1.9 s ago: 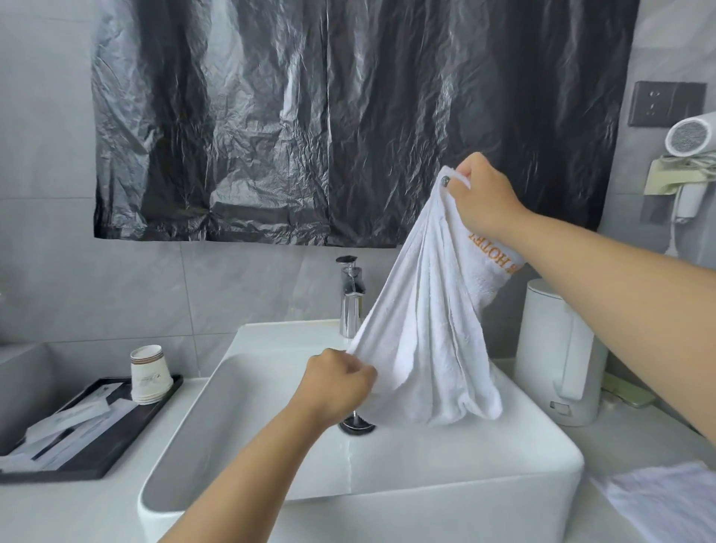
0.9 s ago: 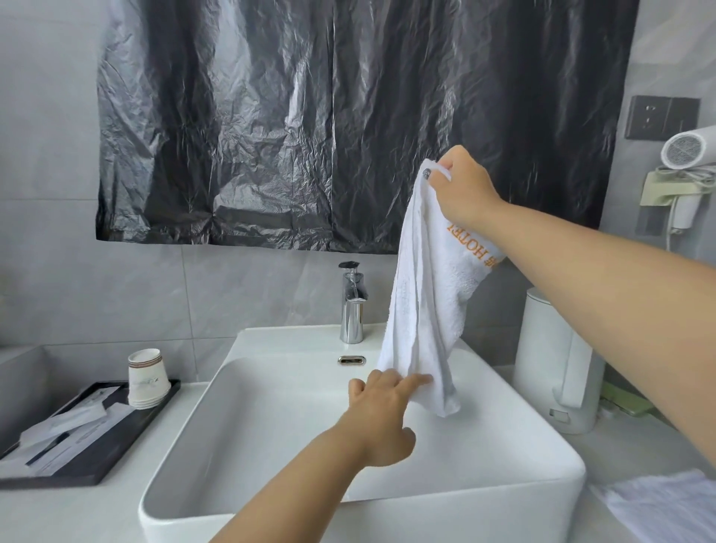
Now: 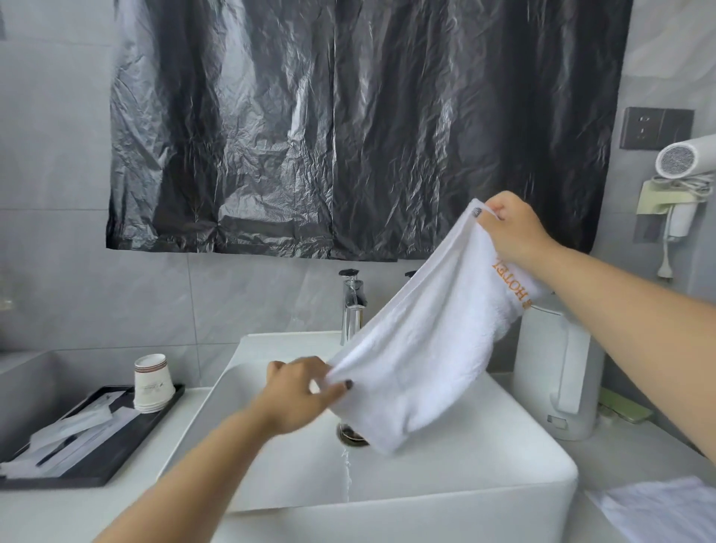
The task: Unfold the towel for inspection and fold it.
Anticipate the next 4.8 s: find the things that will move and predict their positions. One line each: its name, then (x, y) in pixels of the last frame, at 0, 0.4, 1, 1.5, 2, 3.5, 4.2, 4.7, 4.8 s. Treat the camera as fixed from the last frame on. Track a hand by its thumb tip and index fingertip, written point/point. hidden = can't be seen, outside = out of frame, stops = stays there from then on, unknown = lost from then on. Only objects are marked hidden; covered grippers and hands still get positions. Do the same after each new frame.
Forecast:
white hotel towel with orange lettering: (431, 336) (388, 354) (403, 384) (411, 400) (391, 409) (379, 459) outside outside outside
left hand: (350, 383)/(331, 390) (293, 318)/(274, 312) (320, 360)/(292, 347) (345, 365)/(345, 361) (377, 332)/(389, 349) (324, 435)/(349, 448) outside outside outside
right hand: (481, 209)/(483, 215) (502, 288)/(499, 296) (506, 309)/(513, 316) (489, 305)/(500, 319) (410, 326)/(426, 330) (413, 371)/(419, 391) outside outside outside

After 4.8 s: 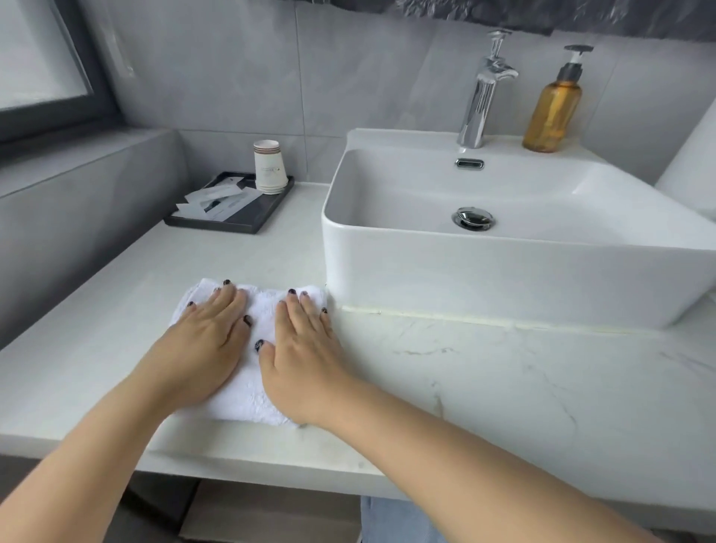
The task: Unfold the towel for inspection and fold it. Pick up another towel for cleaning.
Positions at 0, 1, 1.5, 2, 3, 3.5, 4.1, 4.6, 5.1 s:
white hotel towel with orange lettering: (248, 356) (240, 315) stops
white hotel towel with orange lettering: outside outside outside outside (539, 146) (499, 177) (509, 198) (519, 181) (540, 143)
left hand: (242, 318)/(249, 307) (590, 349)/(600, 321) outside outside (518, 133)/(521, 123) (479, 110)/(465, 130) (476, 146)/(451, 111) (558, 92)/(562, 112) (557, 51)/(550, 74)
right hand: (266, 338)/(286, 295) (634, 384)/(627, 333) outside outside (635, 115)/(621, 140) (570, 130)/(572, 135) (549, 129)/(544, 125) (609, 54)/(595, 48) (590, 62)/(570, 41)

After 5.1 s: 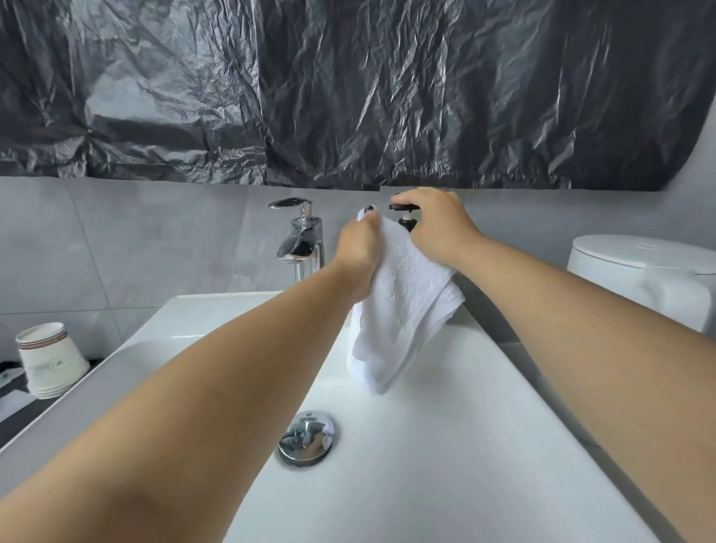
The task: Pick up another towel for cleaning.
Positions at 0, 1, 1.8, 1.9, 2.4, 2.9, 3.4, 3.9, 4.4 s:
white hotel towel with orange lettering: (401, 300) (341, 363) (305, 517) (371, 521) (335, 480) (280, 533) (254, 498) (239, 520) outside
left hand: (376, 213)/(385, 230) (345, 234)/(363, 256) (260, 411)/(248, 467) (296, 465)/(266, 508) (285, 484)/(247, 484) (248, 424)/(303, 439) (256, 410)/(305, 412) (273, 409)/(301, 425) (275, 434)/(275, 456)
right hand: (421, 220)/(396, 197) (374, 251)/(355, 262) (371, 388)/(435, 411) (395, 375)/(468, 399) (375, 295)/(436, 325) (272, 419)/(305, 420) (228, 421)/(266, 403) (199, 454)/(235, 472) (260, 438)/(228, 536)

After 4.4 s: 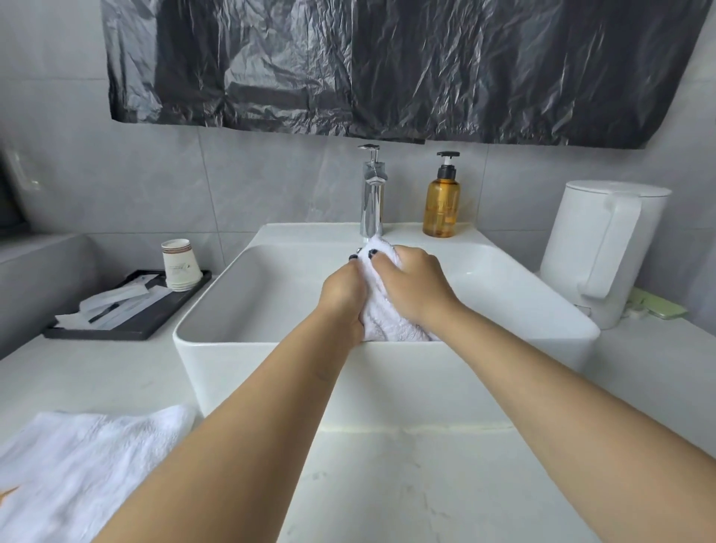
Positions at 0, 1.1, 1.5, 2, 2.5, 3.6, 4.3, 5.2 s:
left hand: (385, 259)/(385, 269) (365, 269)/(381, 277) (379, 264)/(387, 272) (345, 293)/(370, 295) (373, 260)/(399, 272) (368, 251)/(393, 265) (357, 258)/(386, 268) (370, 257)/(396, 272)
right hand: (381, 255)/(377, 283) (373, 257)/(371, 283) (368, 259)/(377, 284) (384, 254)/(375, 275) (388, 255)/(369, 272) (373, 236)/(372, 263) (370, 254)/(383, 279) (385, 240)/(396, 260)

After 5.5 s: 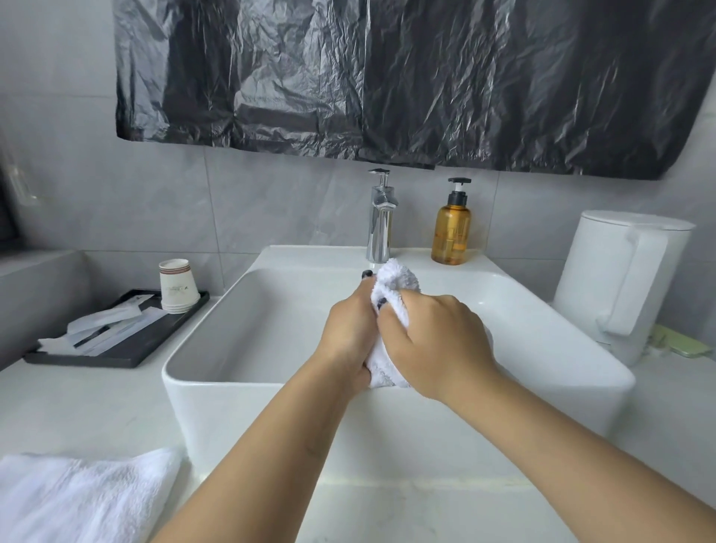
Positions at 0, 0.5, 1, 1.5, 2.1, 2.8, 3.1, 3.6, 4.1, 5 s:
white hotel towel with orange lettering: (386, 325) (387, 322) (384, 328) (382, 333) (433, 267) (374, 305) (402, 326) (404, 334) (407, 343) (405, 344)
left hand: (388, 292)/(401, 310) (382, 282)/(402, 307) (388, 285)/(405, 305) (384, 288)/(400, 302) (439, 330)/(426, 328) (369, 267)/(385, 302) (381, 274)/(395, 292) (383, 288)/(395, 299) (390, 295)/(400, 308) (373, 286)/(396, 298)
right hand: (383, 298)/(413, 328) (385, 290)/(409, 322) (383, 288)/(405, 319) (374, 282)/(387, 309) (444, 175)/(470, 188) (339, 277)/(373, 310) (365, 244)/(383, 267) (376, 257)/(393, 274) (386, 266)/(403, 286) (377, 275)/(392, 300)

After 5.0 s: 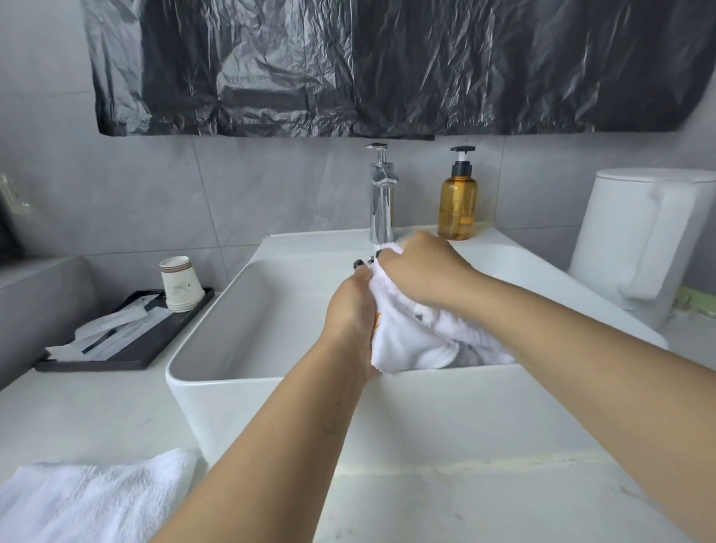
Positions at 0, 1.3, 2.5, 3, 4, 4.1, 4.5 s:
white hotel towel with orange lettering: (416, 325) (415, 326) (422, 298) (412, 314) (435, 316) (437, 317) (435, 322)
left hand: (378, 266)/(403, 278) (372, 269)/(394, 285) (372, 308)/(365, 292) (332, 278)/(357, 295) (416, 299)/(329, 284) (408, 308)/(341, 287) (404, 299)/(392, 298)
right hand: (381, 254)/(399, 279) (382, 263)/(399, 278) (468, 241)/(464, 259) (425, 275)/(483, 304) (470, 265)/(461, 281) (469, 274)/(478, 287) (467, 268)/(475, 294)

